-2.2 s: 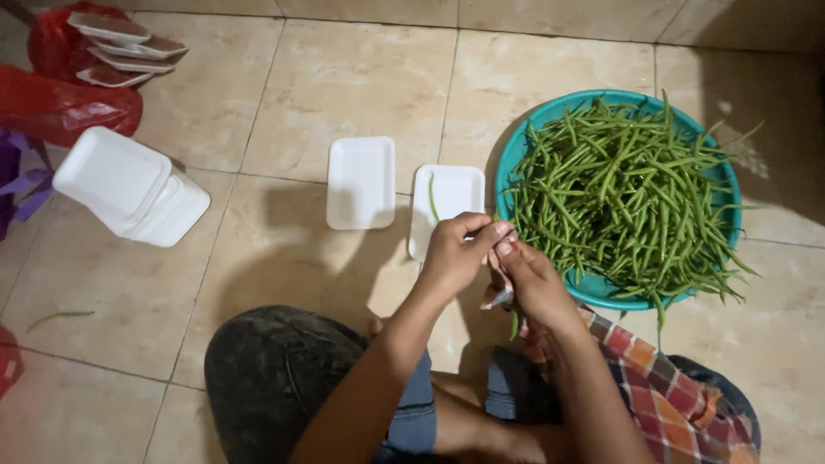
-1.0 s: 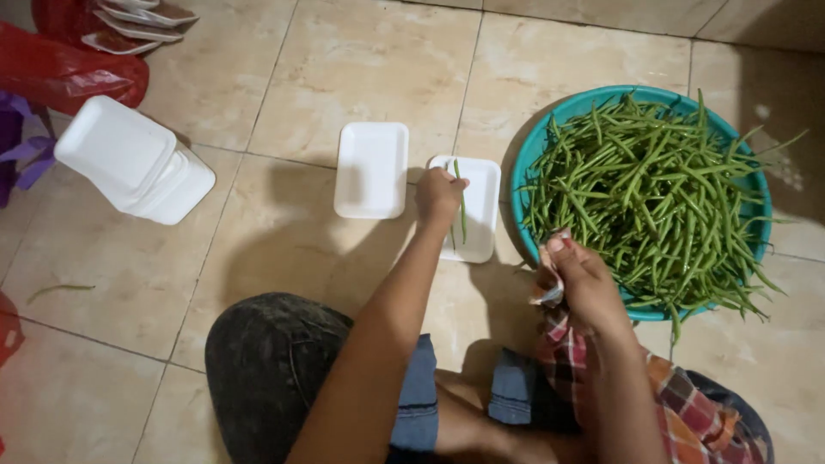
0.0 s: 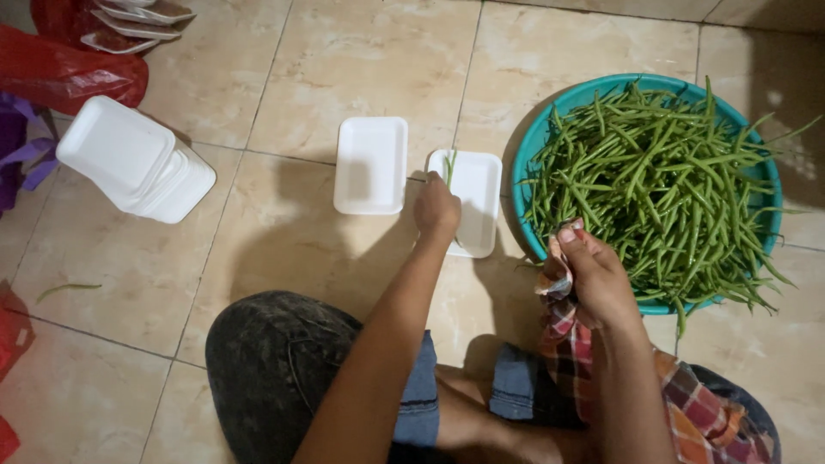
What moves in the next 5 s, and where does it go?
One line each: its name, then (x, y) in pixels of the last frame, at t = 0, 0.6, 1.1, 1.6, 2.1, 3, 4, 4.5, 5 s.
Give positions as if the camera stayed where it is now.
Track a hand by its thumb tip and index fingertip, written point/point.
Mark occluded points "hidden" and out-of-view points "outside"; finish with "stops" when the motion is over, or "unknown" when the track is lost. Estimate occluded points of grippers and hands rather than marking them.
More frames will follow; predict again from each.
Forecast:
red and orange plaid cloth: (664, 384) (604, 348) (624, 366) (610, 362) (665, 394) (610, 363) (669, 392) (607, 351) (668, 387)
green bean: hidden hidden hidden hidden (607, 226) (614, 284) (583, 252) (609, 233) (588, 239)
left hand: (446, 195)/(430, 180) (543, 194)/(535, 196) (569, 198)/(578, 191) (614, 186)/(599, 192) (603, 230)/(601, 228) (576, 311)/(573, 318) (564, 269)/(565, 283) (551, 264)/(563, 280) (559, 262)/(560, 273)
right hand: (562, 230)/(557, 259) (627, 234)/(598, 230) (731, 239)/(713, 257) (718, 235)/(687, 246) (624, 218)/(604, 208) (689, 227)/(675, 229) (626, 219)/(611, 222) (708, 225)/(683, 217) (636, 220)/(617, 217)

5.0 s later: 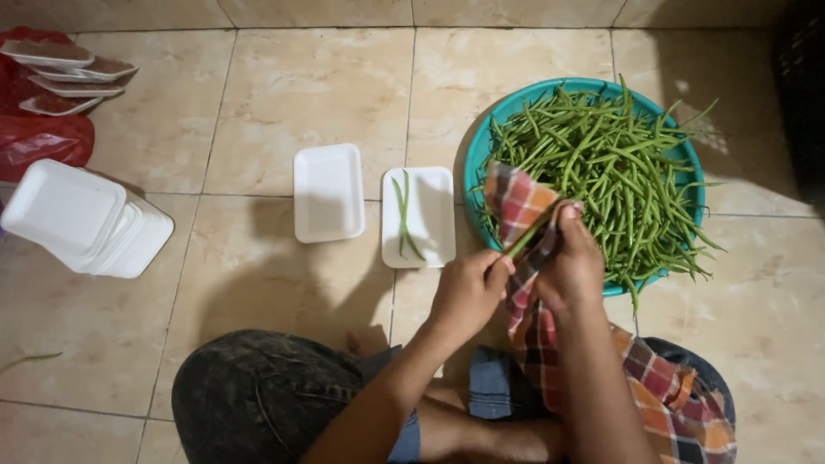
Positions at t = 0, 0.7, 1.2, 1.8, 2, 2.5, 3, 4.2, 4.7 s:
green bean: (530, 235) (495, 284) (481, 286) (449, 228) (459, 213) (377, 178) (481, 235) (498, 250) (474, 235)
left hand: (506, 260)/(510, 271) (481, 227)/(482, 216) (479, 222)/(480, 218) (443, 197)/(444, 185) (482, 227)/(483, 217) (391, 180)/(396, 176) (485, 243)/(490, 232) (499, 259)/(501, 249) (484, 233)/(477, 222)
right hand: (569, 211)/(552, 211) (490, 230)/(477, 248) (473, 242)/(464, 266) (473, 258)/(469, 284) (469, 246)/(463, 271) (474, 250)/(467, 275) (503, 227)/(493, 228) (533, 208)/(522, 219) (484, 228)/(476, 246)

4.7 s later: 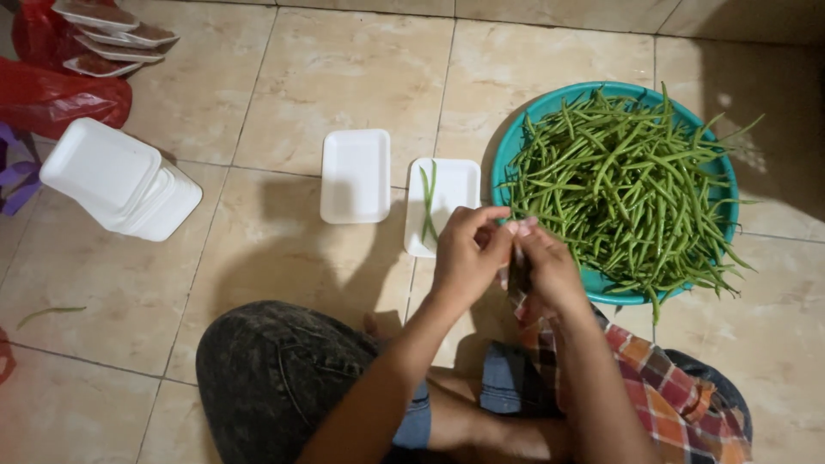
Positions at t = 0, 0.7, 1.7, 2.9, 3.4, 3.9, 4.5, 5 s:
red and orange plaid cloth: (632, 374) (624, 369) (610, 363) (616, 354) (632, 361) (647, 376) (573, 338) (566, 332)
green bean: (513, 224) (493, 247) (446, 194) hidden (439, 195) stops
green bean: hidden hidden hidden hidden hidden hidden (604, 168) (601, 143)
left hand: (515, 226)/(509, 214) (505, 221)/(503, 215) (441, 173)/(439, 169) (477, 148)/(476, 147) unknown
right hand: (515, 221)/(505, 238) (482, 237)/(484, 264) (470, 248)/(479, 275) (456, 281)/(470, 301) (489, 236)/(493, 261) (560, 289)/(597, 287) (562, 217)/(560, 247) (604, 188)/(581, 192)

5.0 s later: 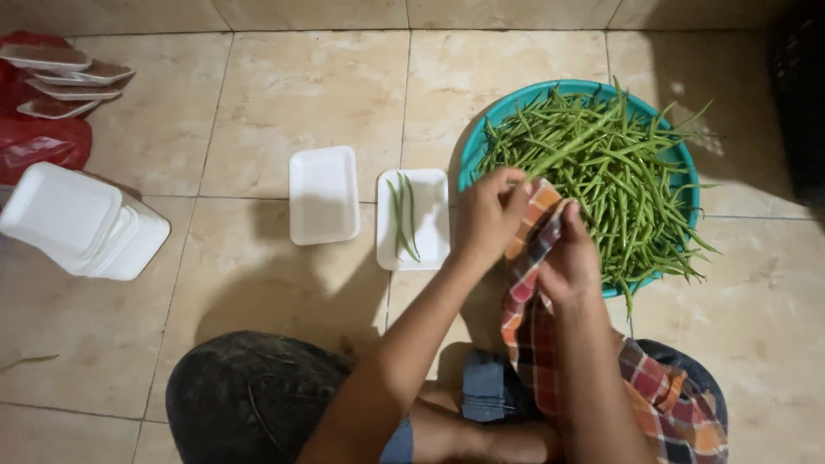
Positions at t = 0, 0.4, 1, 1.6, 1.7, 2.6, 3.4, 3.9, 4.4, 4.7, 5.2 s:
red and orange plaid cloth: (548, 342) (602, 367) (608, 367) (550, 348) (552, 348) (601, 366) (603, 373) (604, 371) (604, 370) (552, 350) (608, 370)
green bean: (562, 151) (507, 230) (508, 250) (536, 267) (540, 269) (496, 252) (457, 272) (482, 272) (503, 272) (526, 274) (477, 207)
left hand: (529, 190)/(528, 178) (507, 232)/(505, 229) (498, 274)/(494, 273) (504, 304)/(501, 303) (500, 305)/(498, 305) (483, 275)/(481, 274) (454, 253)/(452, 241) (483, 288)/(473, 286) (500, 294)/(487, 304) (500, 316)/(485, 328) (474, 279)/(475, 302)
right hand: (571, 194)/(549, 200) (519, 213)/(503, 216) (525, 208)/(512, 219) (592, 203)/(570, 208) (602, 204)/(582, 204) (525, 222)/(507, 227) (474, 255)/(463, 280) (519, 219)/(507, 219) (542, 213)/(529, 220) (585, 203)/(569, 210) (558, 206)/(529, 197)

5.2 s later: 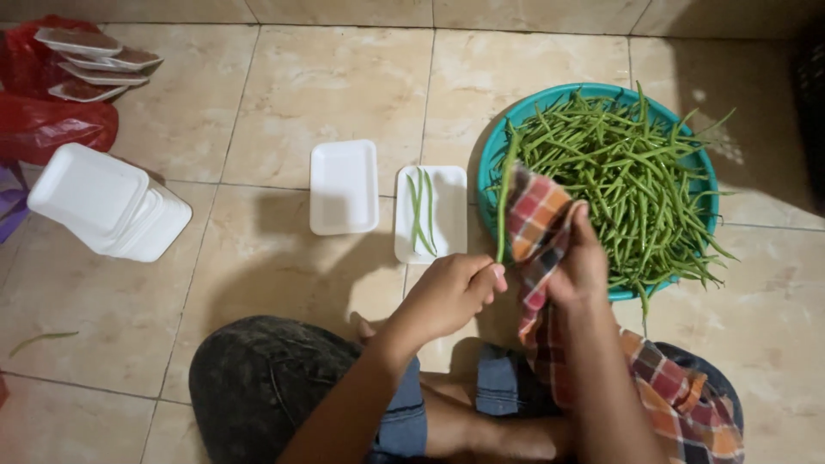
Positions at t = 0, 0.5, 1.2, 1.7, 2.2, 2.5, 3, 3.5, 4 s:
red and orange plaid cloth: (625, 367) (618, 368) (561, 349) (559, 349) (617, 363) (617, 363) (627, 367) (613, 361) (613, 363)
green bean: (503, 200) (502, 246) (541, 261) (527, 287) (498, 216) (496, 276) (520, 281) (495, 285) (488, 267)
left hand: (497, 271)/(496, 294) (500, 263)/(505, 286) (509, 307)/(515, 318) (518, 297)/(522, 293) (489, 242)/(490, 234) (501, 262)/(503, 254) (505, 289)/(513, 283) (503, 264)/(502, 258) (494, 233)/(495, 230)
right hand: (581, 203)/(551, 194) (505, 225)/(495, 241) (581, 211)/(565, 209) (588, 214)/(572, 215) (492, 233)/(477, 249) (516, 226)/(504, 229) (584, 215)/(569, 215) (527, 226)/(515, 238) (476, 234)/(470, 262)

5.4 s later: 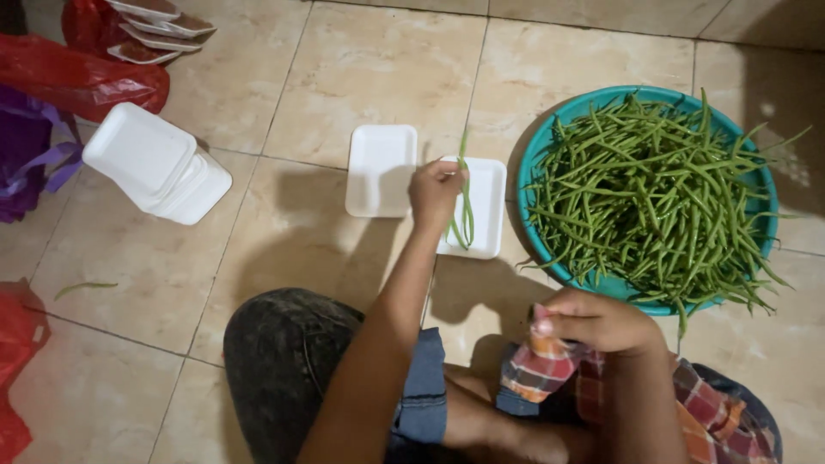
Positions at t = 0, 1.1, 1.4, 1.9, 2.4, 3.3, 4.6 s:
red and orange plaid cloth: (606, 387) (624, 384) (631, 386) (612, 352) (652, 385) (672, 387) (661, 386)
green bean: (463, 174) (478, 196) stops
green bean: hidden hidden hidden (565, 163) (568, 240) (564, 251) (561, 258)
left hand: (466, 172)/(458, 165) (485, 190)/(477, 188) (548, 213)/(553, 211) (563, 188)/(570, 178) (574, 242)/(577, 229) (554, 254)/(560, 239) (555, 256)/(556, 249)
right hand: (530, 329)/(555, 351) (549, 327)/(581, 346) (548, 332)/(582, 349) (678, 206)/(645, 242) (587, 220)/(563, 226) (607, 208)/(577, 243) (581, 221)/(570, 244)

